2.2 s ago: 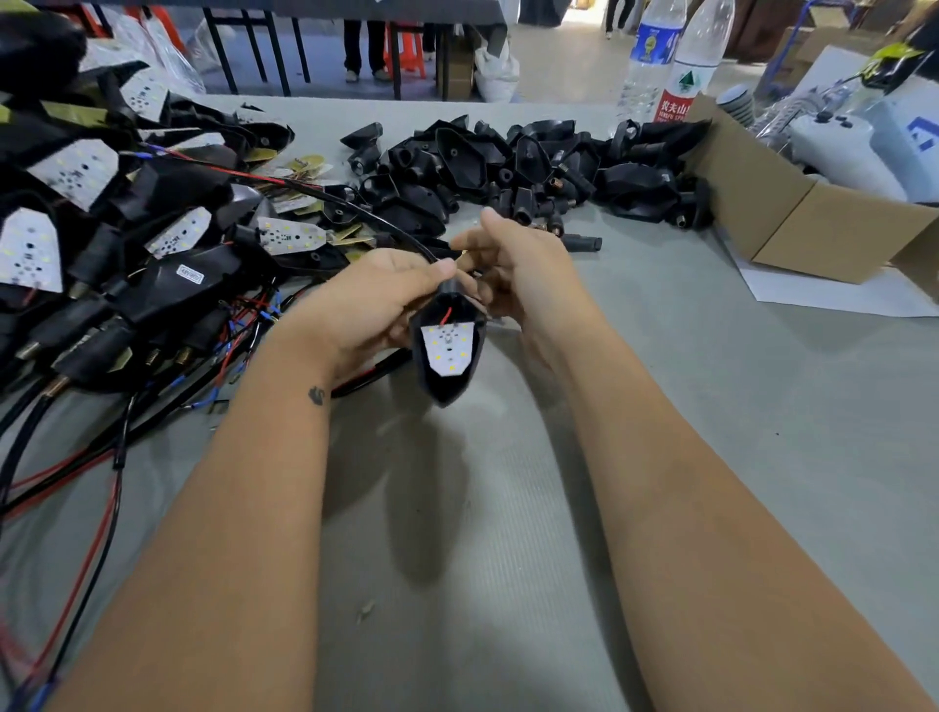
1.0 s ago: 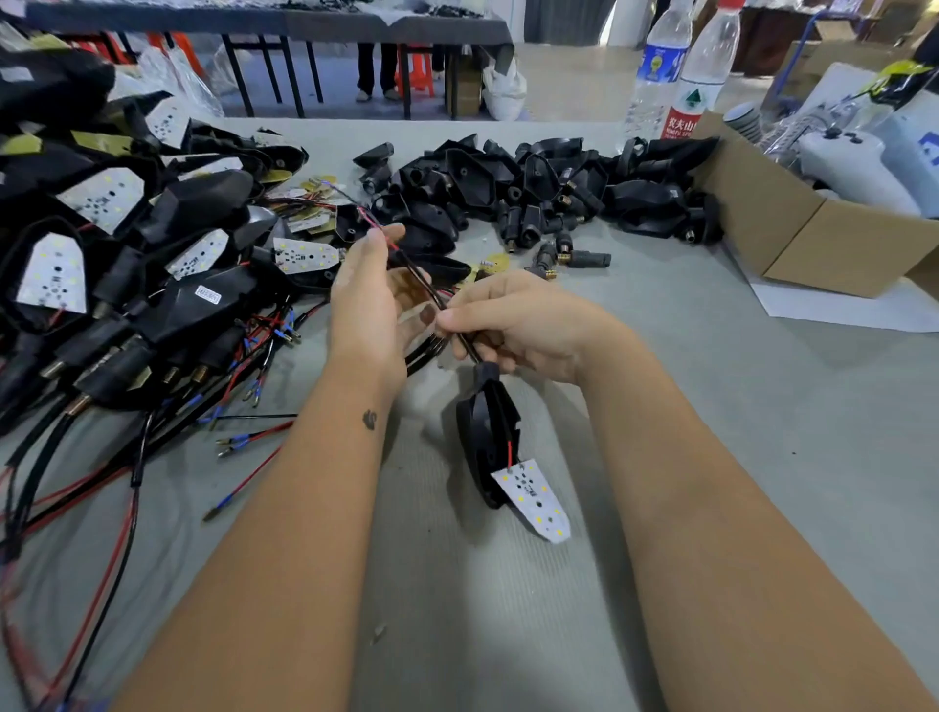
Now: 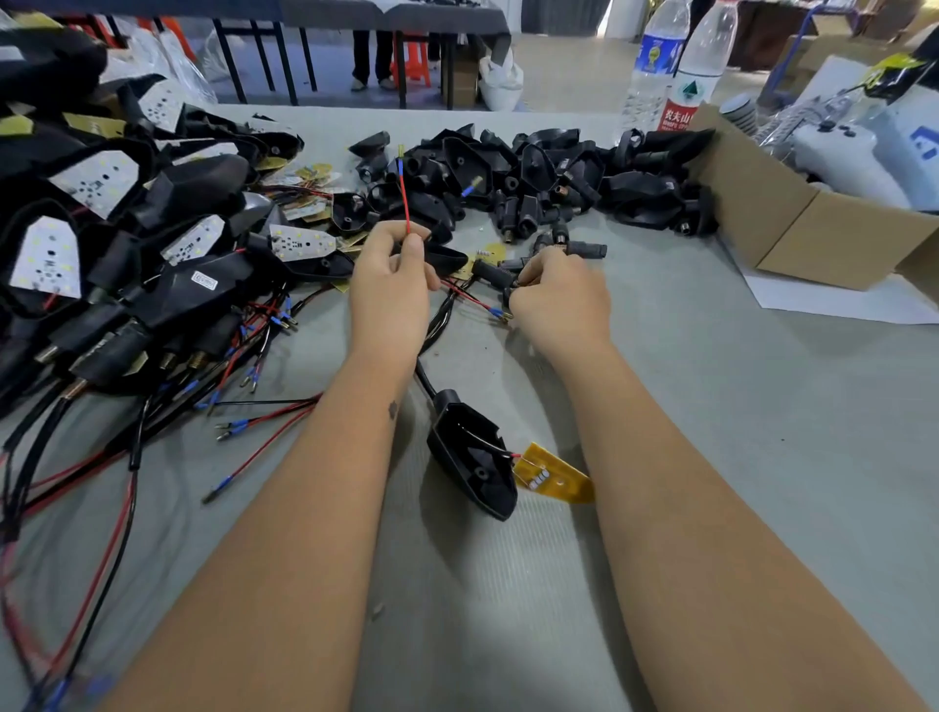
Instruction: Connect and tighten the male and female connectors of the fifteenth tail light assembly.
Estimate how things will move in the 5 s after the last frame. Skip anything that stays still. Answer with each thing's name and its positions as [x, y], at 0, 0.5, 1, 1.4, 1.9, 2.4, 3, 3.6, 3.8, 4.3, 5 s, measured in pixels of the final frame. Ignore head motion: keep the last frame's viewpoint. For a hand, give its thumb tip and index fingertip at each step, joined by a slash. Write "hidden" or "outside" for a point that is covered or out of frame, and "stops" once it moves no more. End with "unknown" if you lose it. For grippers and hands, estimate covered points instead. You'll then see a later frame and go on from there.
black tail light with LED board and wires: [472, 457] [471, 461] [466, 468] [465, 468] [463, 471] [461, 474] [458, 482] stops
black connector stem with brass thread: [496, 275] [527, 239] [539, 237] [550, 247] [498, 271] [478, 266] [464, 251] [484, 258] [503, 249] [503, 243] [492, 251]
left hand: [409, 236]/[428, 232] [455, 251]/[461, 253] [463, 259]/[469, 266] [452, 252]/[457, 255] [471, 268]/[478, 277] [454, 244]/[453, 248] [432, 235]/[451, 285] [379, 230]/[400, 206] [413, 248]/[435, 227] [453, 253]/[469, 251] [450, 263]/[454, 270]
right hand: [528, 303]/[517, 287] [529, 259]/[537, 235] [535, 249]/[554, 237] [548, 258]/[568, 252] [511, 274]/[521, 244] [474, 254]/[488, 253] [483, 240]/[478, 216] [515, 246]/[505, 235] [532, 242]/[524, 229] [532, 240]/[523, 226] [522, 242]/[514, 230]

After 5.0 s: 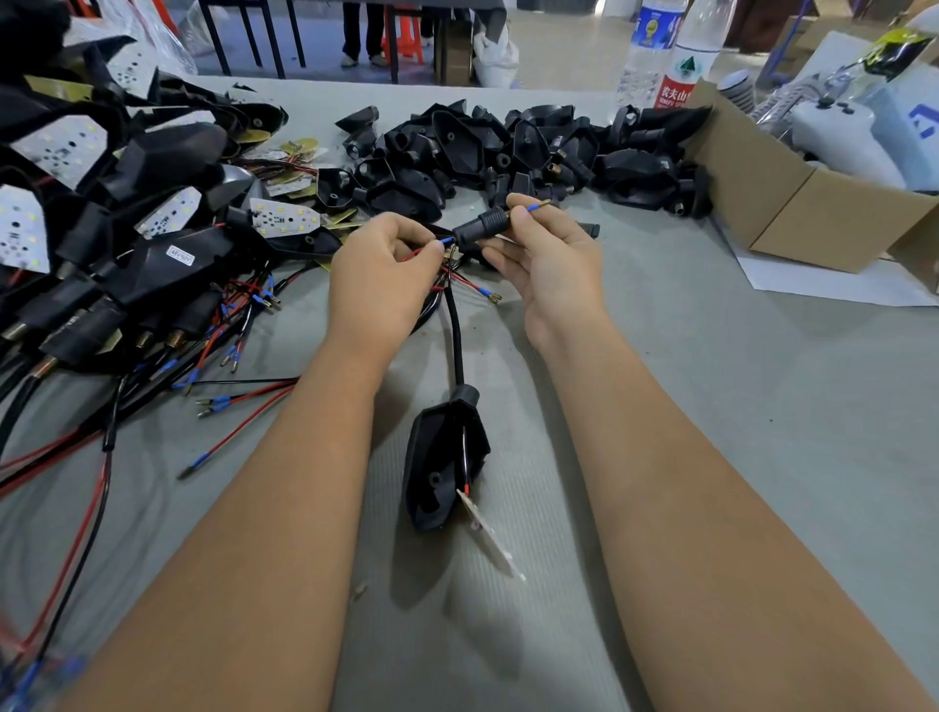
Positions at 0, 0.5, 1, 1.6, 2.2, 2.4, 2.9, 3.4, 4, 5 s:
black tail light with LED board and wires: [445, 462] [448, 466] [447, 464] [442, 464] [447, 466] [446, 466] [432, 447] [436, 421] [414, 400] [413, 406]
black connector stem with brass thread: [481, 228] [468, 228] [475, 222] [487, 228] [477, 231] [476, 237] [488, 232] [520, 214] [520, 234] [495, 237]
left hand: [438, 241]/[442, 247] [441, 237]/[446, 239] [416, 227]/[425, 235] [441, 250]/[452, 255] [448, 253]/[439, 227] [455, 248]/[449, 214] [463, 246]/[474, 266] [471, 274]/[496, 259] [468, 260]/[466, 248] [477, 240]/[497, 268]
right hand: [513, 219]/[504, 207] [484, 228]/[495, 211] [493, 222]/[506, 211] [500, 221]/[517, 211] [482, 225]/[487, 223] [483, 220]/[487, 218] [496, 206]/[498, 217] [537, 196]/[534, 195] [522, 194]/[519, 224] [511, 208]/[493, 215]

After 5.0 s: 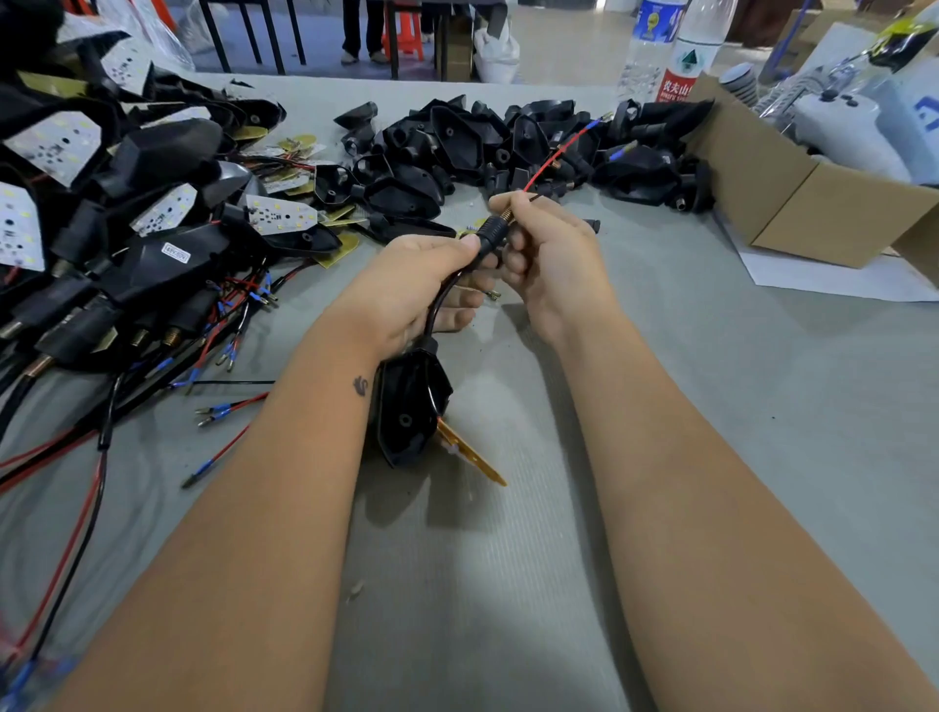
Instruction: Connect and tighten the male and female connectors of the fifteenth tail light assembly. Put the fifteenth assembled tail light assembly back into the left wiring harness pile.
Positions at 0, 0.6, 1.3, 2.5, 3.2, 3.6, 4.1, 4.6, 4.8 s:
black tail light with LED board and wires: [411, 404] [434, 342] [431, 305] [459, 262] [443, 246] [413, 237] [397, 239] [399, 223] [383, 212]
black connector stem with brass thread: [493, 233] [491, 253] [479, 236] [534, 212] [513, 204] [511, 216] [492, 222] [491, 217] [476, 208]
left hand: [475, 236]/[496, 264] [487, 265]/[492, 289] [421, 200]/[432, 223] [440, 248]/[442, 259] [442, 237]/[423, 243] [411, 218]/[385, 203] [391, 204]/[354, 219] [378, 229]/[374, 203] [352, 211]/[354, 208]
right hand: [509, 203]/[491, 211] [579, 200]/[563, 198] [485, 215]/[484, 214] [550, 199]/[557, 198] [526, 197]/[518, 197] [555, 192]/[531, 191] [552, 199]/[541, 210] [553, 206]/[544, 214] [531, 205]/[525, 214]

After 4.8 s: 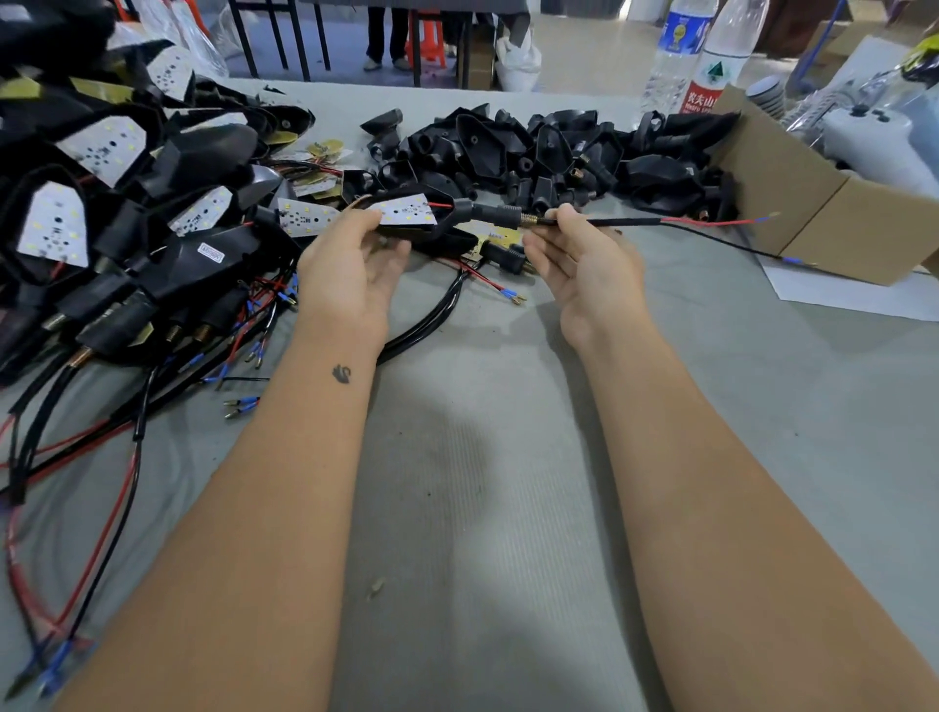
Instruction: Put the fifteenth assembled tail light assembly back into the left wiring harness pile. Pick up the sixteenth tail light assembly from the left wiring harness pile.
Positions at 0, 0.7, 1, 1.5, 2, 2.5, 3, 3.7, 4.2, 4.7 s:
black tail light with LED board and wires: [408, 217] [255, 94] [77, 23] [46, 39] stops
black connector stem with brass thread: [500, 216] [335, 168] [30, 85] hidden hidden hidden hidden hidden hidden hidden
white and yellow LED board with cable: hidden hidden hidden hidden hidden [369, 218] [411, 161] [442, 167] [448, 195] [489, 212]
left hand: [379, 216]/[381, 212] [214, 60]/[222, 72] outside [186, 94]/[215, 101] [446, 276]/[453, 291] [401, 215]/[436, 249] [480, 231]/[505, 260] [523, 259]/[519, 302] [403, 214]/[413, 243] [372, 203]/[400, 186]
right hand: [555, 213]/[548, 222] [394, 198]/[374, 200] [90, 202]/[29, 119] [386, 250]/[367, 236] [513, 234]/[509, 245] [470, 272]/[468, 277] [512, 202]/[479, 236] [571, 198]/[547, 219] [592, 212]/[606, 252] [492, 219]/[496, 258]

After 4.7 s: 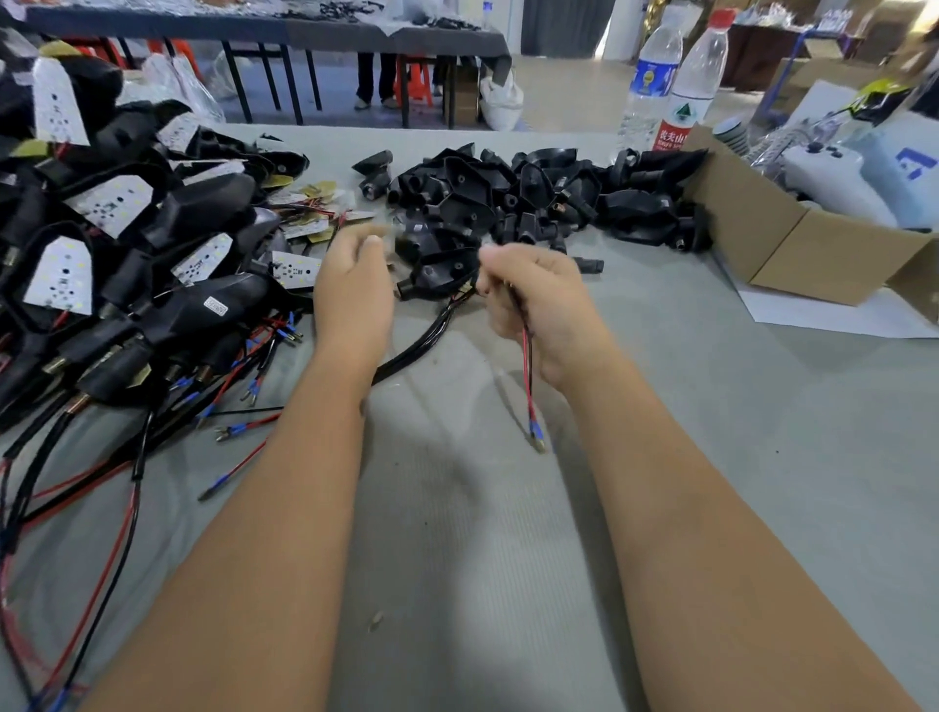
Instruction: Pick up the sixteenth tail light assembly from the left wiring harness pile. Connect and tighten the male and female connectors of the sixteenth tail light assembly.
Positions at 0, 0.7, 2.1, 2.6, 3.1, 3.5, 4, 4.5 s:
white and yellow LED board with cable: [477, 250] [656, 248] [748, 319] [699, 330] [753, 325] [742, 326] [722, 335] [682, 334]
black tail light housing shell: [439, 277] hidden [434, 279] [420, 285] [456, 250] [460, 257] [477, 256] [496, 270]
left hand: [366, 242]/[392, 226] [478, 286]/[493, 316] [425, 294]/[437, 283] [401, 310]/[432, 288] [429, 274]/[406, 240] [449, 280]/[434, 246] [454, 264]/[444, 240] [392, 249]/[435, 238]
right hand: [479, 256]/[485, 292] [563, 234]/[545, 252] [538, 245]/[540, 244] [453, 293]/[446, 284] [487, 274]/[488, 262] [472, 280]/[470, 269] [490, 257]/[478, 264] [558, 261]/[543, 261]

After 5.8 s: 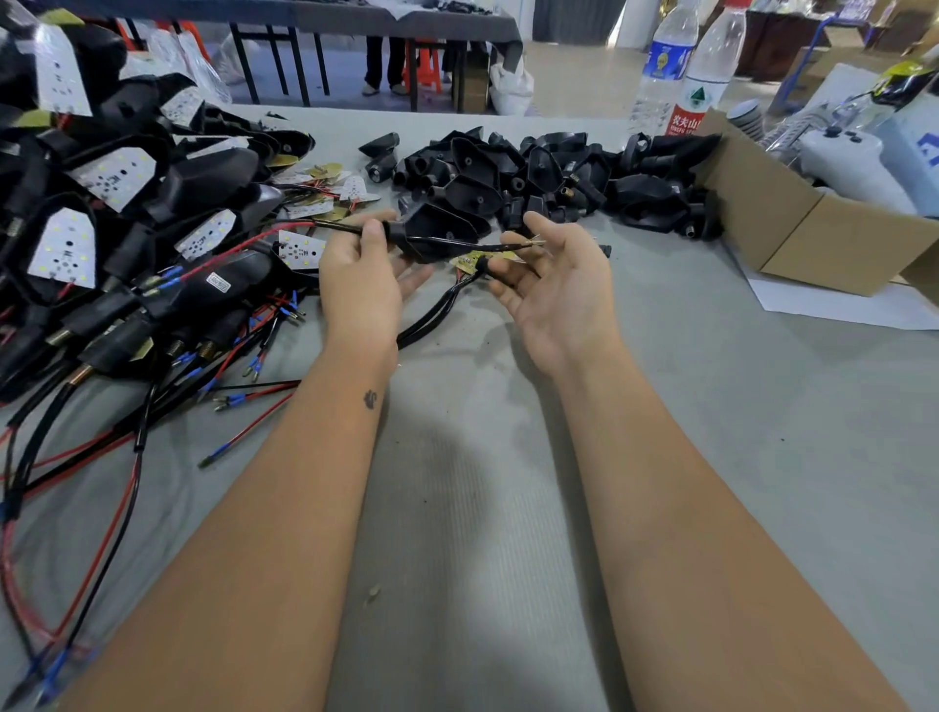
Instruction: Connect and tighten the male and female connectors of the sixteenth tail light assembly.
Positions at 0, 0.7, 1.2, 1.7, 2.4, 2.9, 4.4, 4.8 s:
white and yellow LED board with cable: [525, 245] [516, 245] [484, 257] [473, 256] [469, 258] [427, 301] [529, 459] [510, 457]
black tail light housing shell: [437, 235] [446, 235] [467, 263] [461, 257] [459, 258] [431, 305] [514, 446] [504, 453]
left hand: [364, 229]/[395, 219] [380, 224]/[412, 220] [428, 231]/[454, 233] [415, 228]/[443, 227] [402, 229]/[438, 234] [373, 218]/[408, 247] [370, 231]/[389, 229] [374, 238]/[394, 234]
right hand: [531, 231]/[518, 223] [504, 248]/[521, 248] [485, 257]/[505, 256] [491, 246]/[480, 269] [486, 258]/[492, 257] [440, 307]/[446, 283] [412, 350]/[437, 345] [499, 281]/[493, 255]

